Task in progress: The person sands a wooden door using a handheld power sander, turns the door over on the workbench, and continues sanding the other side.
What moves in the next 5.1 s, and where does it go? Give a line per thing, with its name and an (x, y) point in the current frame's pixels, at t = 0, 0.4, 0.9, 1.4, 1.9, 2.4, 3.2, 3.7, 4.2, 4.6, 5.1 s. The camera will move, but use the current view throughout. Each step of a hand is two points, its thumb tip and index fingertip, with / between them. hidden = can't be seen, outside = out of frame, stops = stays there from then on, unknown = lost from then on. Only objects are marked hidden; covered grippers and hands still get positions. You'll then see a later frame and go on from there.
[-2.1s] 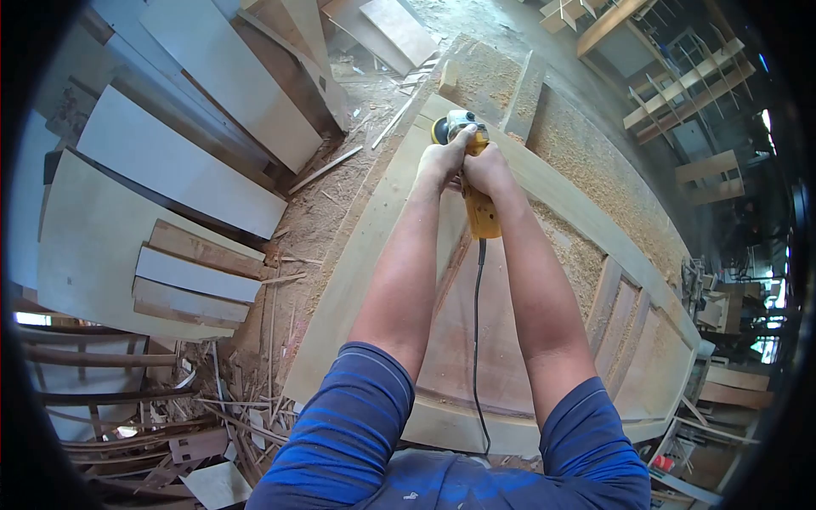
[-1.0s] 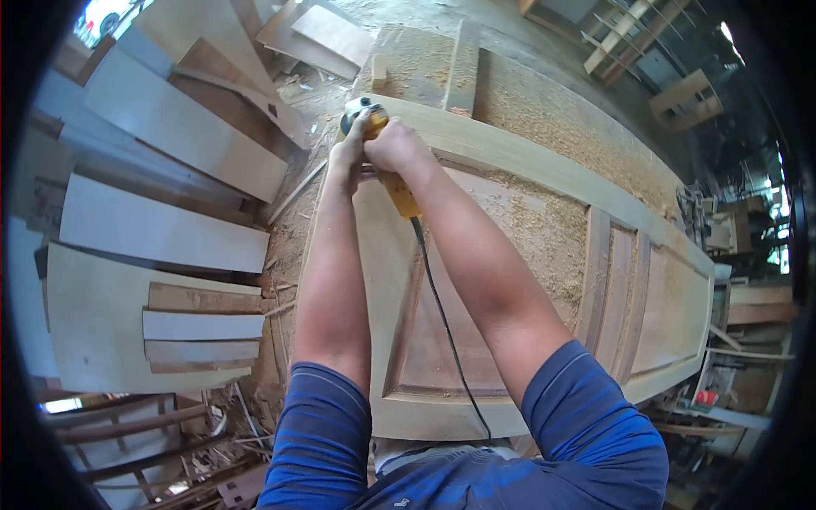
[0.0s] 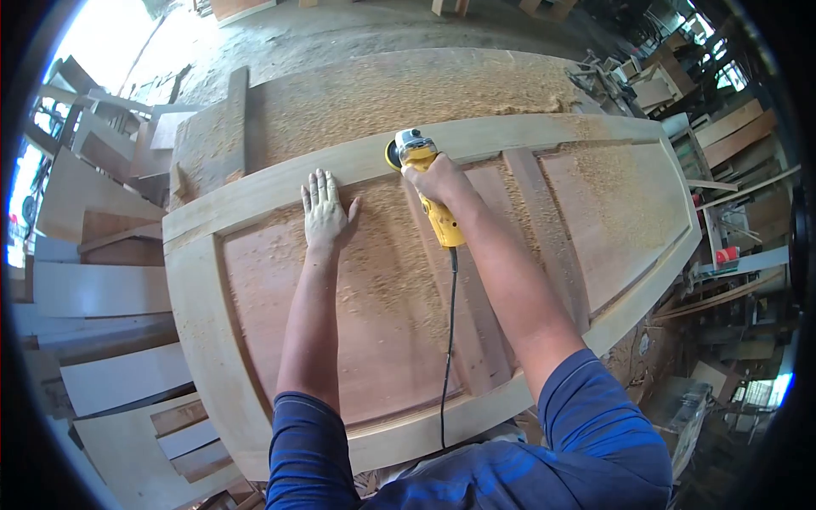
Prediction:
yellow handheld power sander: (428, 186) (521, 173) (559, 164) (533, 164) (518, 153) (586, 154) (615, 156) (562, 157) (561, 141) (609, 143) (626, 144)
left hand: (357, 198)/(324, 172) (460, 178)/(422, 152) (465, 175)/(434, 151) (464, 174)/(431, 148) (461, 174)/(432, 148) (524, 178)/(505, 150) (547, 173)/(527, 146) (540, 166)/(519, 144) (535, 168)/(515, 145) stops
right hand: (404, 172)/(429, 170) (509, 157)/(517, 160) (552, 146)/(562, 151) (522, 147)/(527, 153) (508, 137)/(517, 141) (581, 141)/(582, 143) (611, 140)/(612, 146) (555, 147)/(556, 144) (557, 132)/(557, 127) (604, 130)/(604, 132) (622, 131)/(623, 137)

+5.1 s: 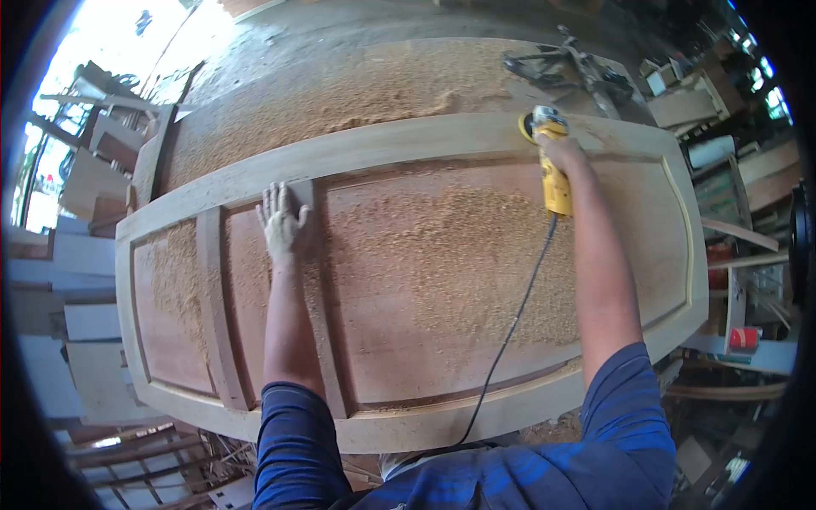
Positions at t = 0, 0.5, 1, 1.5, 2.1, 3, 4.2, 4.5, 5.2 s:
yellow handheld power sander: (551, 159) (368, 164) (287, 172) (487, 148) (627, 153) (646, 166) (588, 173) (578, 168) (398, 177)
left hand: (304, 207)/(280, 181) (295, 208)/(258, 189) (290, 207)/(261, 188) (303, 211)/(280, 184) (495, 174)/(478, 141) (496, 173)/(482, 143) (420, 245)/(392, 224) (421, 244)/(392, 224) (410, 245)/(380, 224)
right hand: (535, 136)/(552, 148) (340, 151)/(368, 147) (266, 168)/(298, 150) (469, 128)/(491, 130) (622, 137)/(627, 141) (640, 147)/(641, 153) (574, 155)/(584, 161) (561, 146)/(573, 156) (371, 170)/(395, 161)

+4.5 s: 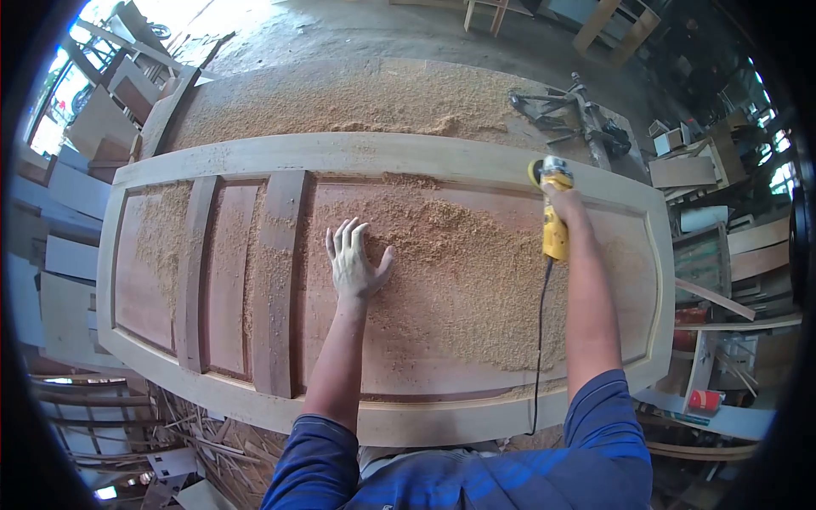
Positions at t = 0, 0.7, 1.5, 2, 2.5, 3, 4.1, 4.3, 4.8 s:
yellow handheld power sander: (555, 208) (380, 184) (484, 410) (431, 486) outside outside outside outside outside
left hand: (389, 248)/(366, 224) (378, 247)/(355, 222) (444, 458)/(443, 419) outside/(407, 485) (339, 494)/(333, 480) (299, 459)/(274, 426) outside outside outside
right hand: (542, 185)/(552, 196) (358, 172)/(382, 170) (497, 369)/(496, 355) (451, 452)/(450, 439) (475, 508)/(482, 499) outside outside outside outside

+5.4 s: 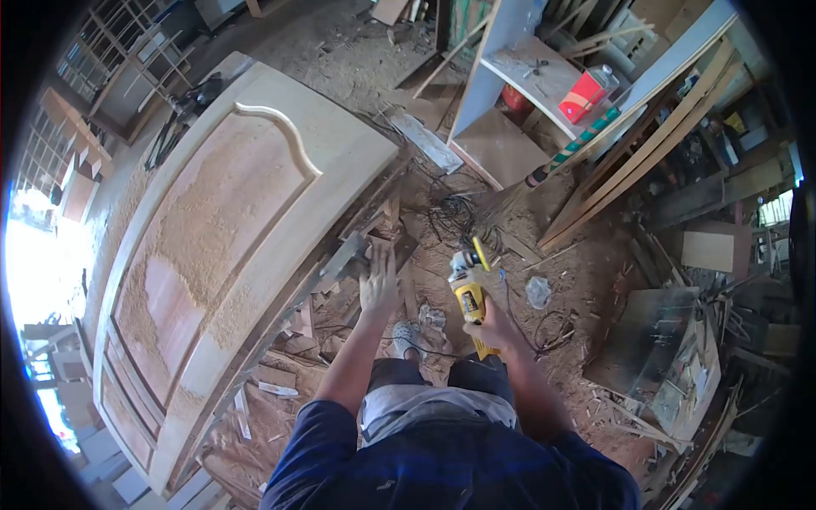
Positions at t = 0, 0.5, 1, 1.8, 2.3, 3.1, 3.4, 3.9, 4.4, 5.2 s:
yellow handheld power sander: (472, 297) (450, 261) (438, 277) (440, 284) stops
wooden panel door: (163, 300) (163, 300) (163, 300) (163, 300) (163, 300) (156, 239) (158, 222) (153, 236) (151, 219) (147, 43)
left hand: (400, 280)/(389, 251) (409, 258)/(392, 247) (400, 267)/(377, 258) (405, 265)/(392, 248) (399, 262)/(389, 247) (348, 165)/(365, 183) (353, 167)/(374, 180) (373, 177)/(366, 185) (373, 138)/(375, 161) outside
right hand: (466, 326)/(478, 291) (451, 278)/(453, 260) (436, 285)/(436, 279) (434, 155)/(430, 151) (339, 140)/(318, 122) (251, 80)/(252, 83) (250, 68)/(249, 80) (237, 77)/(252, 78) (247, 70)/(263, 72) (266, 83)/(270, 95)

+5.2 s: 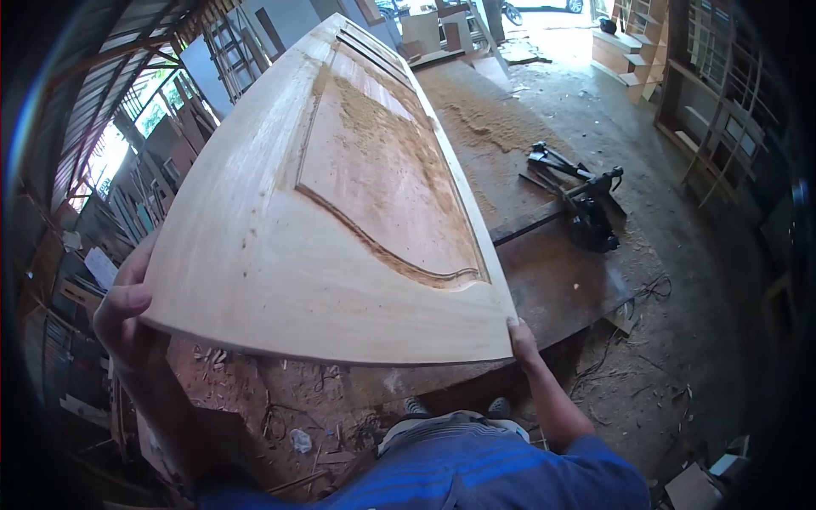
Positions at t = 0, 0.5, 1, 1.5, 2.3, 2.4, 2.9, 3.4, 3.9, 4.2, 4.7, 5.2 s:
wooden panel door: (376, 134) (361, 143) (346, 143) (379, 105) (414, 105) (419, 103) (424, 98) (354, 132) (299, 176) (290, 197) (276, 239) (303, 272)
left hand: (141, 292)/(186, 225) (282, 266)/(267, 112) (630, 185)/(544, 31) (692, 83)/outside (489, 288)/(486, 291) (503, 306)/(508, 313) (508, 306)/(535, 316) (427, 324)/(449, 330) (407, 344)/(432, 350) (408, 373)/(434, 378) (412, 376)/(436, 378) (434, 374)/(458, 373)
right hand: (511, 318)/(505, 319) (470, 268)/(458, 245) (655, 234)/(577, 179) (714, 193)/(690, 129) (612, 109)/outside (608, 110)/outside (592, 121)/outside (210, 187)/outside (82, 119)/(124, 144) (73, 276)/(116, 256) (51, 351)/(64, 327) unknown

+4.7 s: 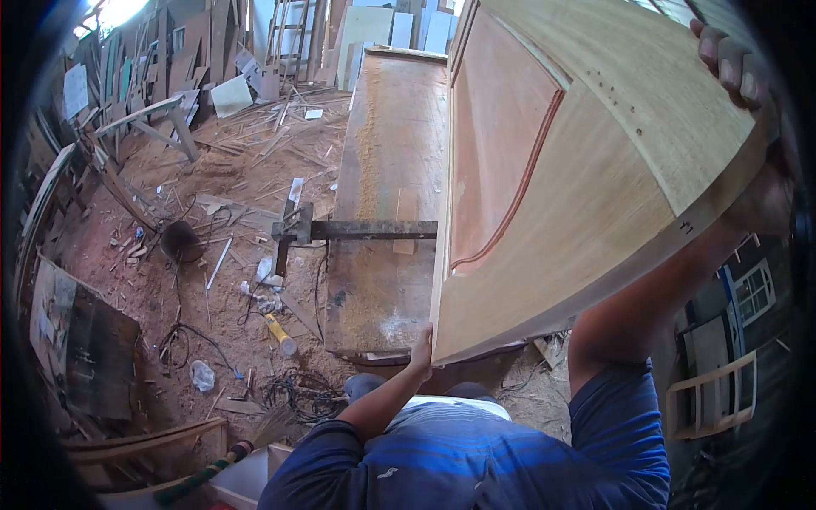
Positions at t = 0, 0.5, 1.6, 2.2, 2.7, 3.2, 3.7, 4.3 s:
wooden panel door: (497, 115) (502, 127) (512, 129) (516, 132) (541, 131) (545, 150) (508, 139) (478, 134)
left hand: (428, 325)/(445, 333) (454, 327)/(468, 334) (482, 324)/(498, 328) (473, 323)/(491, 325) (460, 326)/(454, 340) (401, 319)/(384, 345) (364, 277)/(344, 304) (358, 281)/(341, 305)

